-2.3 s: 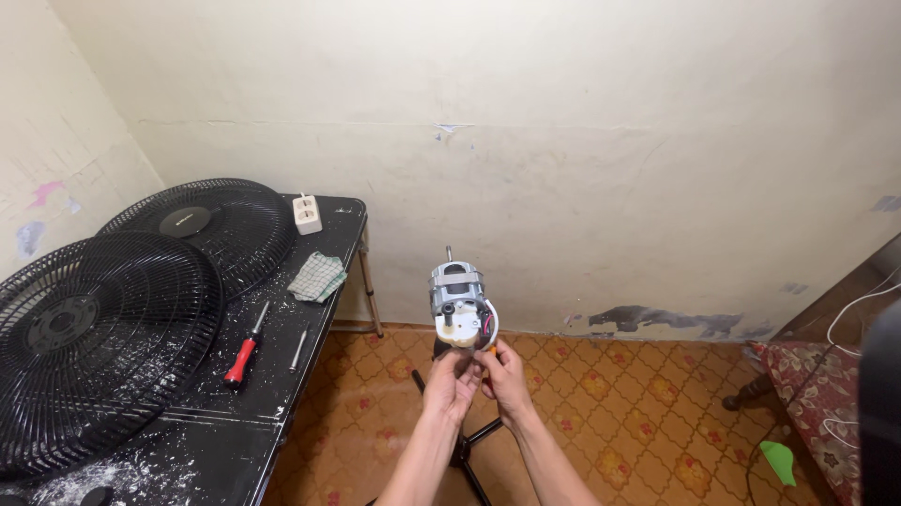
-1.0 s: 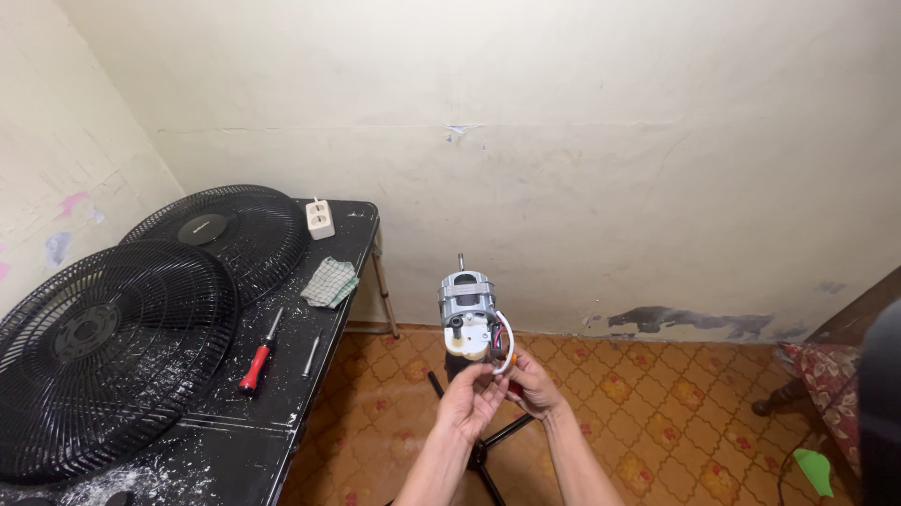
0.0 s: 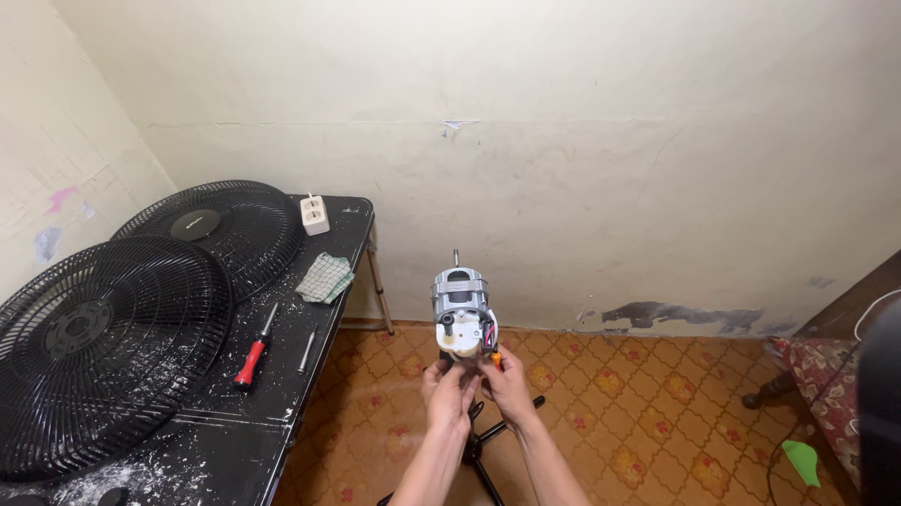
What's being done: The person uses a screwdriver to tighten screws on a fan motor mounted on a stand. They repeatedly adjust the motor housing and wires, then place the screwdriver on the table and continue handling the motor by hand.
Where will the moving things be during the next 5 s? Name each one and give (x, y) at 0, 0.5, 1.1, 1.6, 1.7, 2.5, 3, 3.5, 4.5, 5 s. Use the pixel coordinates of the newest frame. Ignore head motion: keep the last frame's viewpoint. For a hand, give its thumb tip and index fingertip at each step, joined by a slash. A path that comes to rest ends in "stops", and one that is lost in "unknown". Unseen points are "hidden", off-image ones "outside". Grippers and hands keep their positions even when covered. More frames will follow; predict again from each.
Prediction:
fan motor on black stand: (462, 309) (464, 309) (462, 310) (465, 300) (466, 300) (465, 293) (480, 288) (483, 299) (476, 299) (471, 298)
left hand: (464, 363)/(446, 360) (468, 360)/(448, 357) (463, 358)/(452, 354) (470, 350)/(450, 351) (468, 349)/(449, 353) (462, 343)/(444, 342) (484, 347)/(461, 335) (488, 351)/(466, 340) (485, 351)/(462, 339) (480, 349)/(459, 336)
right hand: (479, 357)/(476, 353) (485, 357)/(481, 353) (486, 355)/(480, 357) (487, 345)/(482, 349) (485, 341)/(482, 346) (504, 351)/(487, 348) (497, 361)/(497, 351) (495, 367)/(501, 358) stops

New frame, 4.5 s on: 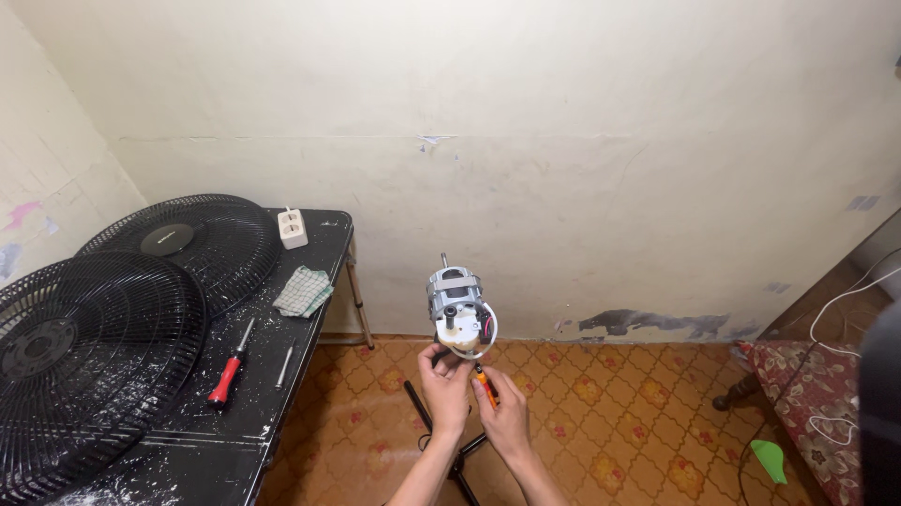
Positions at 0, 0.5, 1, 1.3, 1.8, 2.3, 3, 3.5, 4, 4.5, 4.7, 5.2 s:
orange and red screwdriver: (483, 381) (479, 376) (459, 373) (456, 388) (453, 377) (460, 374) (455, 377) (454, 377) (461, 378) (458, 374) (462, 375) (466, 380)
fan motor on black stand: (458, 308) (453, 307) (443, 305) (444, 305) (438, 303) (440, 303) (443, 304) (440, 303) (445, 303) stops
left hand: (468, 358)/(445, 347) (463, 357)/(442, 345) (452, 359)/(450, 354) (452, 359)/(453, 357) (448, 356)/(447, 352) (449, 354)/(449, 351) (453, 355)/(451, 351) (452, 351)/(448, 351) (457, 349)/(457, 352) (456, 348)/(452, 347) (455, 350)/(454, 352) (464, 364)/(459, 352)
right hand: (476, 382)/(483, 368) (475, 379)/(480, 365) (460, 375)/(455, 364) (456, 373)/(446, 370) (450, 383)/(452, 379) (452, 383)/(463, 361) (446, 386)/(451, 365) (452, 386)/(451, 376) (473, 373)/(458, 390) (462, 393)/(464, 378) (470, 385)/(458, 380) (469, 366)/(450, 385)

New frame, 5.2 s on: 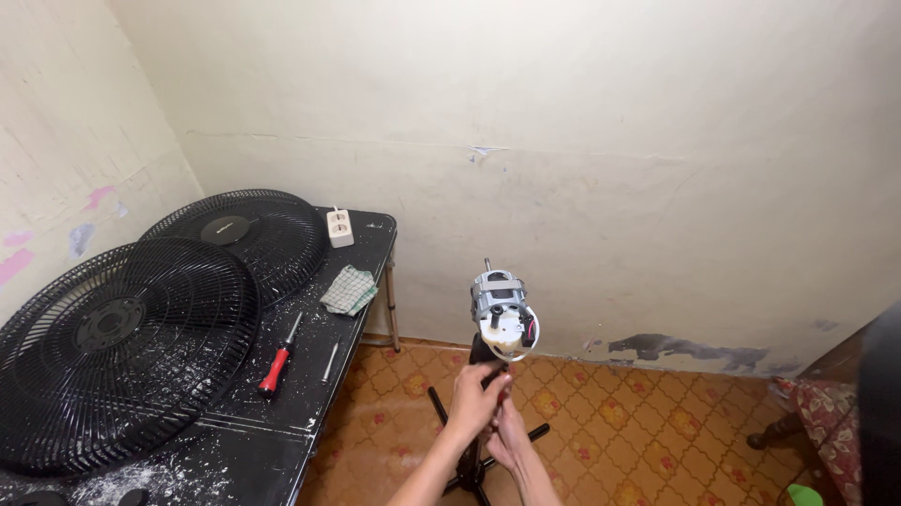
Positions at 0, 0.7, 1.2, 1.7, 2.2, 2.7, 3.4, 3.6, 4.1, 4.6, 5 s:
orange and red screwdriver: (503, 392) (500, 373) (500, 379) (500, 375) (496, 385) (498, 374) (493, 381) (495, 378) (497, 377) (498, 379) (503, 383)
left hand: (507, 376)/(501, 363) (501, 379)/(496, 370) (497, 379)/(503, 379) (499, 378)/(496, 373) (493, 375)/(497, 371) (498, 374)/(494, 358) (497, 378)/(498, 384) (493, 376)/(496, 373) (504, 373)/(500, 365) (494, 376)/(500, 374) (499, 377)/(503, 367)
right hand: (507, 378)/(487, 395) (500, 395)/(505, 388) (496, 397)/(495, 391) (500, 394)/(504, 386) (485, 399)/(499, 377) (497, 392)/(503, 374) (496, 395)/(492, 389) (491, 394)/(494, 388) (499, 394)/(495, 386) (492, 393)/(495, 373) (501, 395)/(503, 381)

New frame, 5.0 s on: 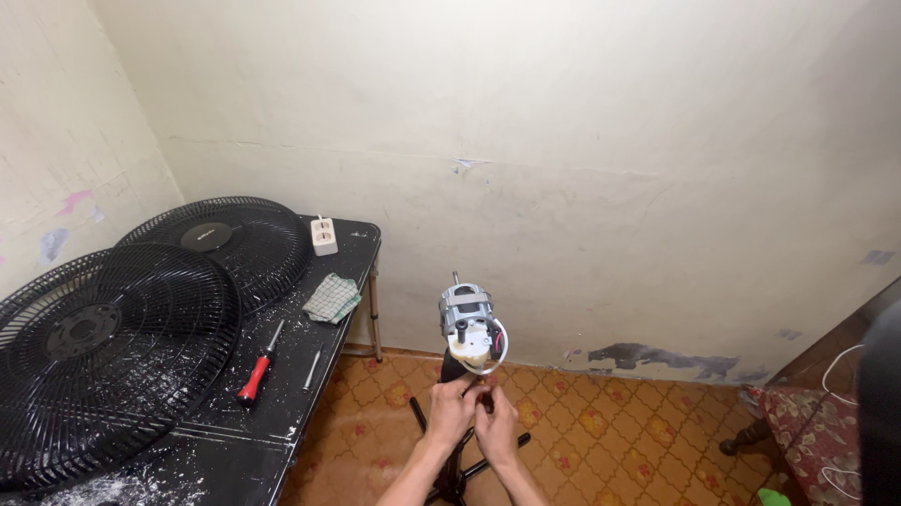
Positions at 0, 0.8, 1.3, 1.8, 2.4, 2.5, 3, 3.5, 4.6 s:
orange and red screwdriver: (483, 389) (356, 453) (224, 467) (233, 449) stops
left hand: (479, 384)/(483, 374) (364, 432)/(362, 418) (220, 442)/(207, 423) (232, 430)/(222, 435) (232, 430)/(204, 423) (226, 433)/(205, 426) (473, 393)/(422, 326) (496, 383)/(443, 300) (474, 372)/(448, 352)
right hand: (481, 401)/(483, 388) (465, 404)/(477, 364) (439, 378)/(450, 374) (443, 376)/(449, 377) (444, 379)/(451, 382) (443, 378)/(450, 380) (450, 373)/(454, 363) (458, 369)/(461, 349) (450, 379)/(473, 348)

